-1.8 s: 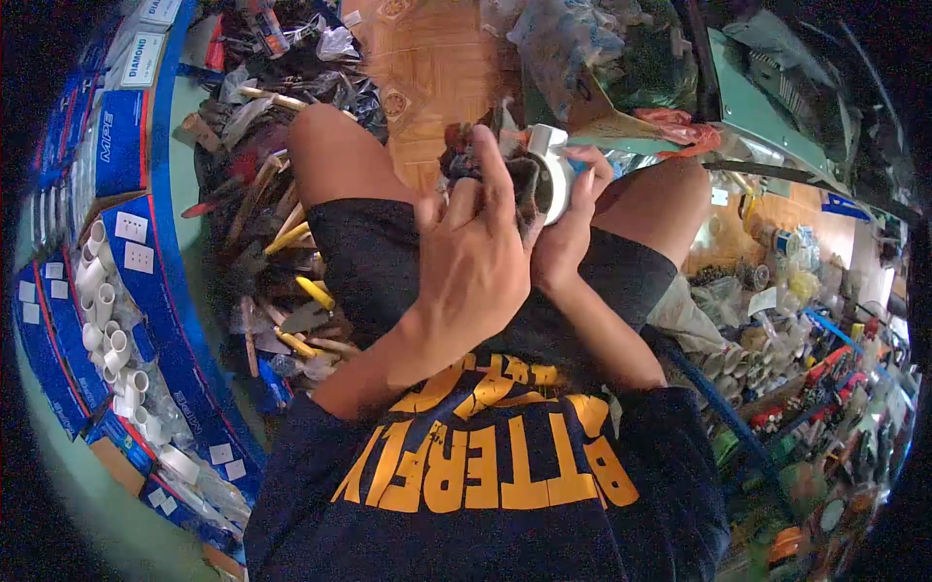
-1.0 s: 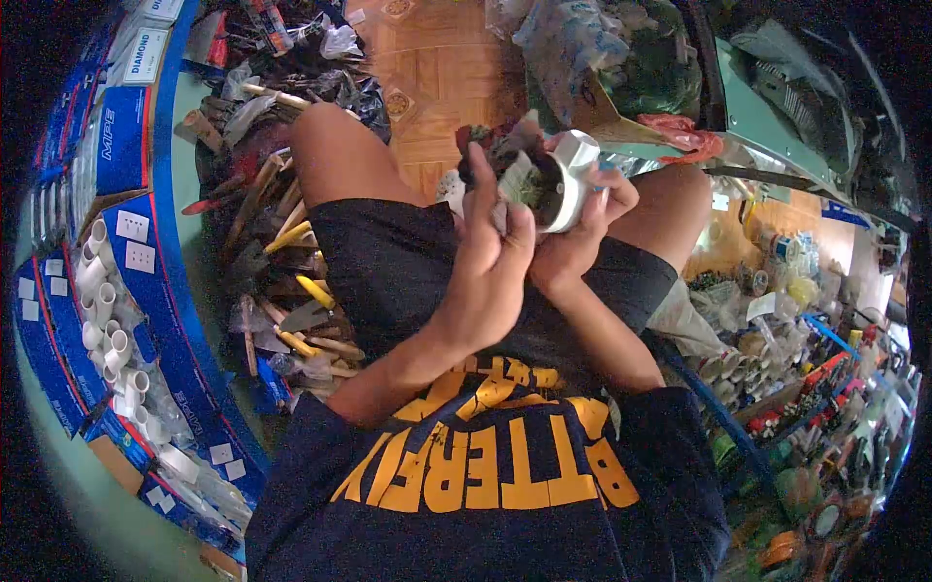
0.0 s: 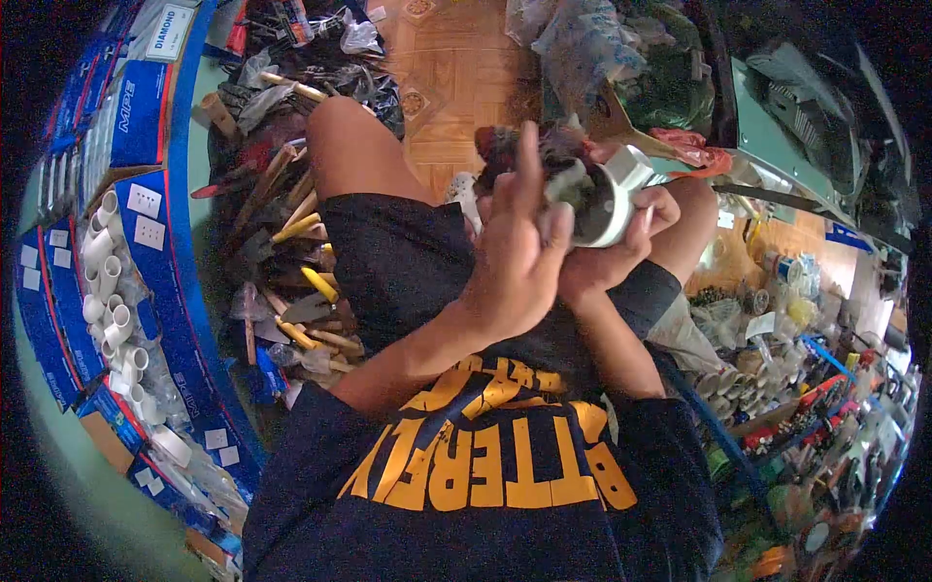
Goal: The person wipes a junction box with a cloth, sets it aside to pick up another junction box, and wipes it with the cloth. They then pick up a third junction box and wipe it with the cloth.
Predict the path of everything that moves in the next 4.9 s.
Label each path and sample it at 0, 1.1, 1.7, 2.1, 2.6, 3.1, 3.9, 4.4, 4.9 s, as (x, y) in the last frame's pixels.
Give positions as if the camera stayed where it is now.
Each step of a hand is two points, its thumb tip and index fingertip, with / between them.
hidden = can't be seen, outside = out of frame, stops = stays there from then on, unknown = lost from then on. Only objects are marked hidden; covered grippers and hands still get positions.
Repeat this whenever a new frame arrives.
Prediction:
white three-way junction box: (604, 199) (600, 194) (575, 231) (560, 168) (528, 168) (537, 178) (562, 182) (529, 200) (533, 223)
multicolored knitted cloth: (550, 172) (565, 165) (552, 163) (470, 175) (425, 169) (499, 157) (516, 158) (497, 162) (530, 170)
left hand: (571, 214)/(521, 131) (553, 215)/(529, 122) (567, 219)/(561, 137) (407, 147)/(437, 132) (389, 218)/(407, 161) (498, 231)/(481, 156) (523, 244)/(508, 167) (505, 219)/(487, 142) (521, 237)/(521, 165)
right hand: (644, 214)/(640, 189) (628, 162)/(608, 149) (606, 173)/(585, 152) (581, 149)/(571, 120) (565, 155)/(549, 148) (557, 168)/(532, 158) (582, 156)/(522, 155) (567, 155)/(514, 170) (570, 154)/(520, 164)

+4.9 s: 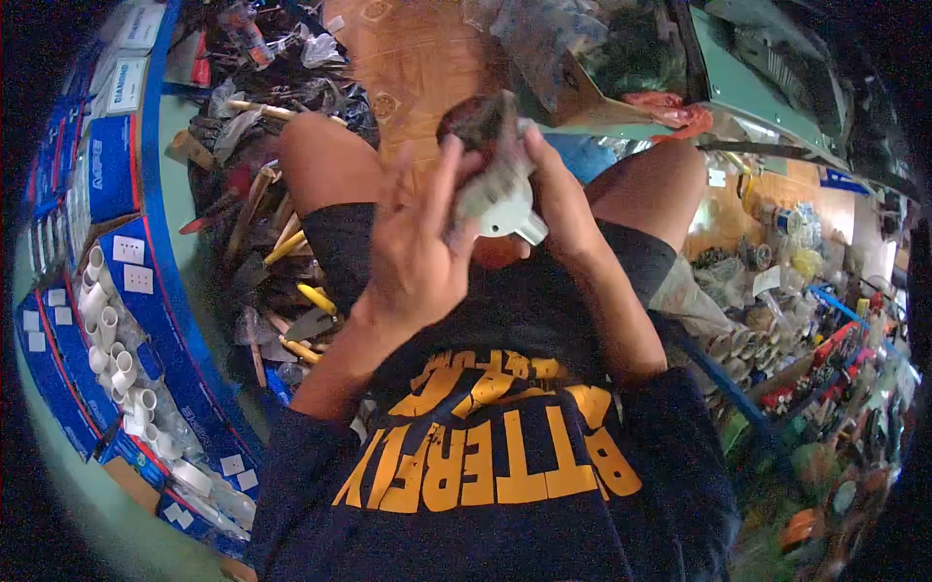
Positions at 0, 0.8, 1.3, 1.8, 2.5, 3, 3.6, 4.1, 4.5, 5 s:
white three-way junction box: (504, 210) (538, 227) (527, 205) (516, 189) (501, 181) (490, 192) (467, 216) (456, 208) (463, 190) (506, 153)
multicolored knitted cloth: (485, 157) (497, 172) (472, 188) (468, 187) (442, 198) (440, 220) (422, 202) (397, 205) (405, 191) (362, 211)
left hand: (488, 227)/(473, 154) (488, 250)/(495, 189) (472, 265)/(480, 215) (473, 265)/(488, 222) (450, 275)/(450, 231) (442, 278)/(448, 234) (415, 202)/(417, 167) (440, 208)/(436, 184) (415, 183)/(416, 185) (280, 207)/(325, 168)
right hand: (530, 133)/(483, 151) (529, 130)/(490, 196) (529, 130)/(483, 194) (527, 130)/(485, 200) (539, 122)/(473, 172) (575, 131)/(489, 146) (545, 224)/(495, 215) (544, 155)/(553, 146) (469, 174)/(457, 159) (550, 125)/(491, 116)

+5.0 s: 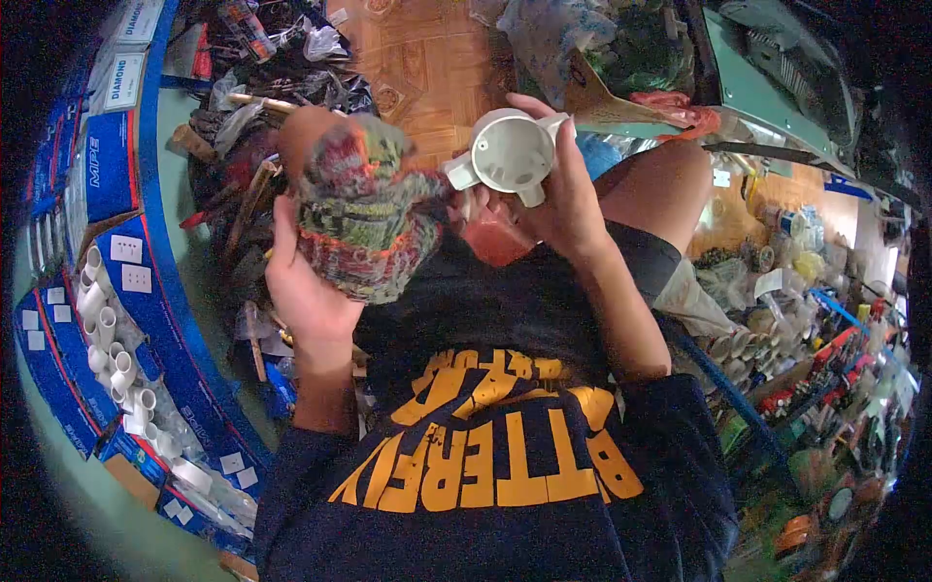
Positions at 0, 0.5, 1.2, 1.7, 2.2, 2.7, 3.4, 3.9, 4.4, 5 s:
white three-way junction box: (513, 153) (495, 164) (471, 181) (476, 165) (477, 170) (474, 184) (453, 167) (494, 182) (559, 118) (561, 91)
multicolored knitted cloth: (364, 211) (471, 167) (427, 195) (436, 168) (440, 157) (445, 159) (427, 202) (461, 201) (532, 122) (499, 128)
left hand: (280, 206)/(326, 167) (466, 217)/(465, 191) (448, 188)/(451, 158) (463, 195)/(462, 169) (457, 186)/(458, 164) (444, 194)/(438, 149) (432, 203)/(419, 177) (478, 208)/(461, 158) (536, 134)/(527, 94) (479, 133)/(468, 111)
right hand: (559, 126)/(498, 115) (543, 127)/(485, 122) (485, 215)/(471, 162) (478, 178)/(473, 143) (477, 180)/(485, 156) (464, 192)/(472, 166) (462, 215)/(476, 186) (502, 217)/(509, 172) (559, 149)/(567, 132) (601, 94)/(600, 76)

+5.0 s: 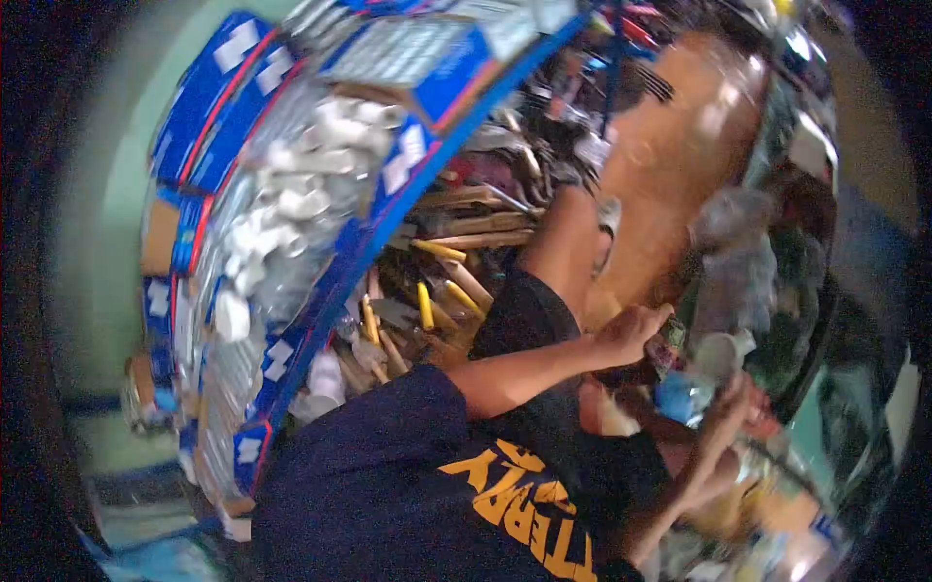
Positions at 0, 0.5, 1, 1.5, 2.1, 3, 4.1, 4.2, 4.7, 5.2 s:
white three-way junction box: (717, 358) (252, 276) (220, 353) stops
multicolored knitted cloth: (667, 346) hidden hidden hidden hidden (615, 304) (622, 355) (617, 370) (605, 368) (622, 370)
white two-way junction box: hidden hidden hidden hidden hidden hidden (725, 365) (720, 371) (682, 370) (688, 366)
left hand: (654, 339)/(661, 321) (599, 285)/(590, 262) (575, 294)/(565, 272) (638, 301)/(626, 281) (688, 369)/(696, 346) (597, 388)/(621, 383) (595, 409)/(618, 397) (597, 421)/(620, 408) (614, 405)/(634, 388) (636, 386)/(652, 366)
right hand: (733, 376)/(739, 363) (266, 317)/(241, 291) (229, 376)/(219, 377) (536, 319)/(552, 288) (693, 345)/(701, 336) (785, 310)/(794, 312) (712, 397)/(741, 391) (703, 405)/(733, 402) (657, 386)/(705, 364) (678, 379)/(686, 364)

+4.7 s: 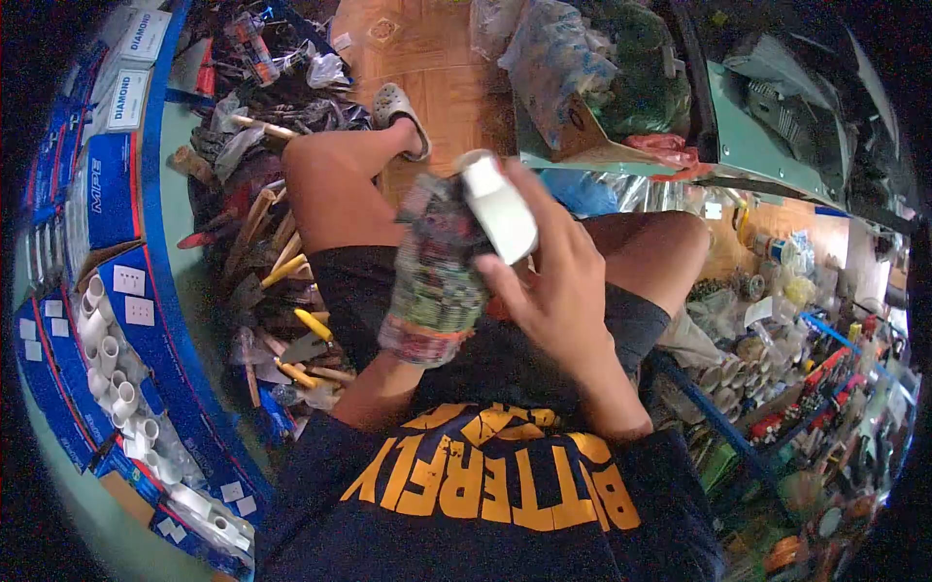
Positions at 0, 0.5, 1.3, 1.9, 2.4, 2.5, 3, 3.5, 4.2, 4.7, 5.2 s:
multicolored knitted cloth: (437, 269) (454, 258) (486, 226) (517, 230) (487, 196) (483, 189) (497, 200) (474, 201) (475, 218) (493, 212) (480, 227)
white two-way junction box: (499, 212) (520, 192) (548, 216) (562, 212) hidden hidden hidden (553, 197) (511, 202) (525, 200) (562, 190)
left hand: (483, 295)/(490, 259) (484, 260)/(486, 223) (505, 217)/(498, 183) (536, 225)/(509, 188) (478, 201)/(467, 170) (473, 204)/(464, 166) (502, 216)/(526, 178) (453, 198)/(467, 182) (509, 202)/(506, 183) (498, 216)/(491, 197) (455, 224)/(482, 202)
right hand: (485, 257)/(525, 180) (514, 219)/(518, 189) (538, 201)/(546, 184) (602, 201)/(573, 204) (530, 205)/(532, 208) (534, 209)/(526, 205) (525, 226)/(530, 181) (577, 204)/(577, 186) (514, 215)/(528, 208) (519, 208)/(540, 207) (592, 181)/(571, 187)

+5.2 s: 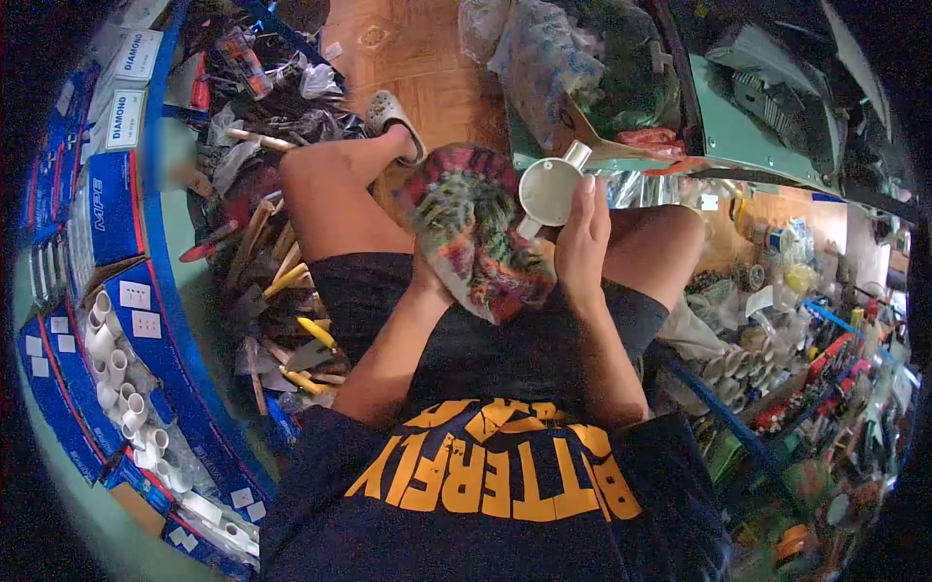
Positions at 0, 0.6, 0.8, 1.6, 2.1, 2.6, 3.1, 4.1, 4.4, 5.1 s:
multicolored knitted cloth: (473, 230) (496, 246) (495, 239) (511, 243) (497, 231) (469, 214) (470, 204) (469, 197) (470, 199) (463, 172)
white two-way junction box: (552, 191) (511, 199) (511, 194) (551, 173) (521, 183) (495, 181) (501, 193) (497, 184) (493, 177) (495, 186)
left hand: (449, 228)/(475, 205) (504, 222)/(509, 198) (496, 225)/(497, 192) (457, 193)/(503, 196) (514, 228)/(511, 205) (478, 196)/(477, 187) (481, 209)/(470, 195) (474, 202)/(464, 191) (478, 204)/(465, 187) (479, 197)/(459, 172)
right hand: (580, 180)/(560, 186) (527, 211)/(537, 205) (515, 211)/(535, 205) (584, 178)/(561, 183) (540, 196)/(539, 197) (500, 217)/(512, 191) (481, 222)/(497, 186) (487, 214)/(498, 179) (493, 205)/(500, 180) (505, 209)/(509, 186)

